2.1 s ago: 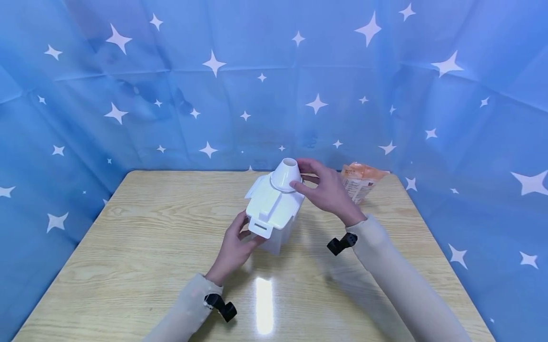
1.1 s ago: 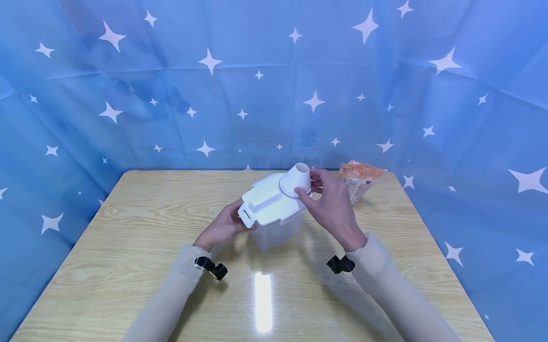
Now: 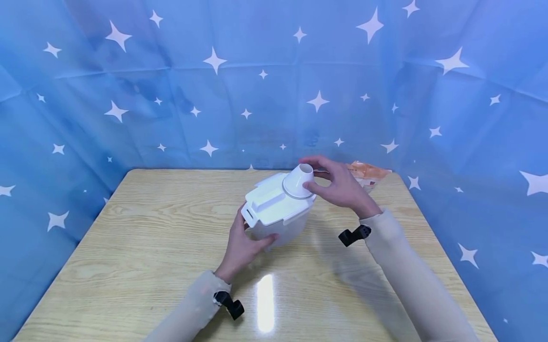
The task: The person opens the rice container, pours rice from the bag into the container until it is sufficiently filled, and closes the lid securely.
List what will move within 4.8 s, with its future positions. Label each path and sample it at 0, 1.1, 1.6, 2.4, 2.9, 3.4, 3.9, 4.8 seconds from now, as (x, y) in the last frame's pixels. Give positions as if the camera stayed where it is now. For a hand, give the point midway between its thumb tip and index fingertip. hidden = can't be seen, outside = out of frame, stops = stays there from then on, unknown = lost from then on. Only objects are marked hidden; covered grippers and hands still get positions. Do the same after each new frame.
clear plastic container: (283, 230) (279, 225) (280, 226) (277, 226) (273, 226) stops
left hand: (272, 219) (268, 208) stops
right hand: (308, 173) (311, 180) (309, 182) (290, 200) (281, 216) (281, 211) stops

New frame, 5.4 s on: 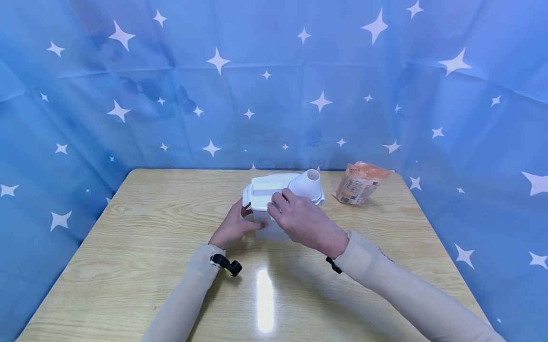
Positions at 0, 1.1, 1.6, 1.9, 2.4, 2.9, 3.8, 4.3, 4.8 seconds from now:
right hand: (284, 209) (288, 215) (283, 216) (284, 205) (308, 176) (325, 168) (326, 187) stops

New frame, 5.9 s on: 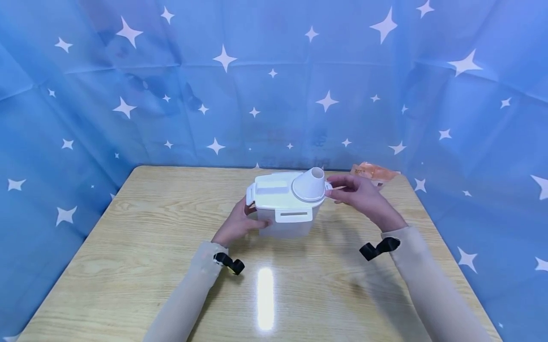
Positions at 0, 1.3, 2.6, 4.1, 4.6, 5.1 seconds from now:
clear plastic container: (284, 226) (284, 226) (284, 227) (287, 209) stops
white lid with spout: (288, 193) (288, 193) (280, 198) (315, 176) (347, 177) (360, 197)
right hand: (333, 187) (311, 177) (278, 186) (319, 162) (354, 165) (367, 185)

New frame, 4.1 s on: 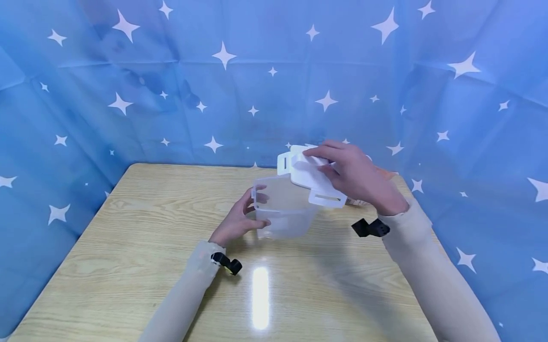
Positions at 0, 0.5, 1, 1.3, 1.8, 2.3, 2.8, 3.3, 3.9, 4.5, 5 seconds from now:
white lid with spout: (315, 176) (347, 178) (359, 198) (360, 208) (357, 222) (358, 234) (359, 236) (365, 235) stops
right hand: (320, 162) (355, 166) (366, 185) (366, 199) (362, 212) (361, 225) (360, 228) (357, 224) (365, 195) (385, 169) (394, 164)

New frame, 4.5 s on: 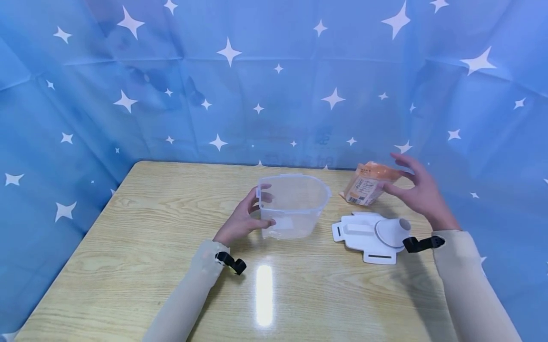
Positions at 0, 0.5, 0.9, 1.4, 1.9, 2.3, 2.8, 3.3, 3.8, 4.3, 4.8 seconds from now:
orange and white rice bag: (369, 183) (369, 183) (369, 183) (367, 183) (368, 182) (373, 182) (372, 182) (369, 183) (367, 183) (372, 177) (383, 180)
right hand: (393, 168) (403, 164) (397, 168) (379, 181) (372, 186) (373, 186) (374, 184) (373, 183) (371, 183) (372, 178) (377, 184)

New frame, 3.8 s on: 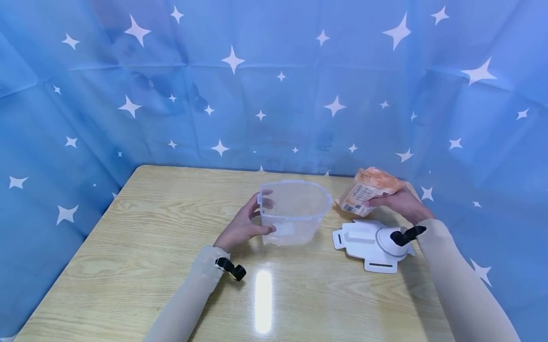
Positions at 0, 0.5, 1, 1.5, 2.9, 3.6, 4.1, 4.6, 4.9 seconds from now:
orange and white rice bag: (368, 191) (371, 186) (374, 190) (376, 196) (364, 202) (354, 206) (350, 206) (348, 202) (350, 202)
left hand: (280, 211) (280, 212) (281, 212) (277, 207) (318, 198) (350, 213) (351, 213) (351, 210) (356, 210)
right hand: (372, 189) (374, 185) (378, 191) (382, 196) (366, 203) (363, 208) (361, 207) (363, 199) (374, 199)

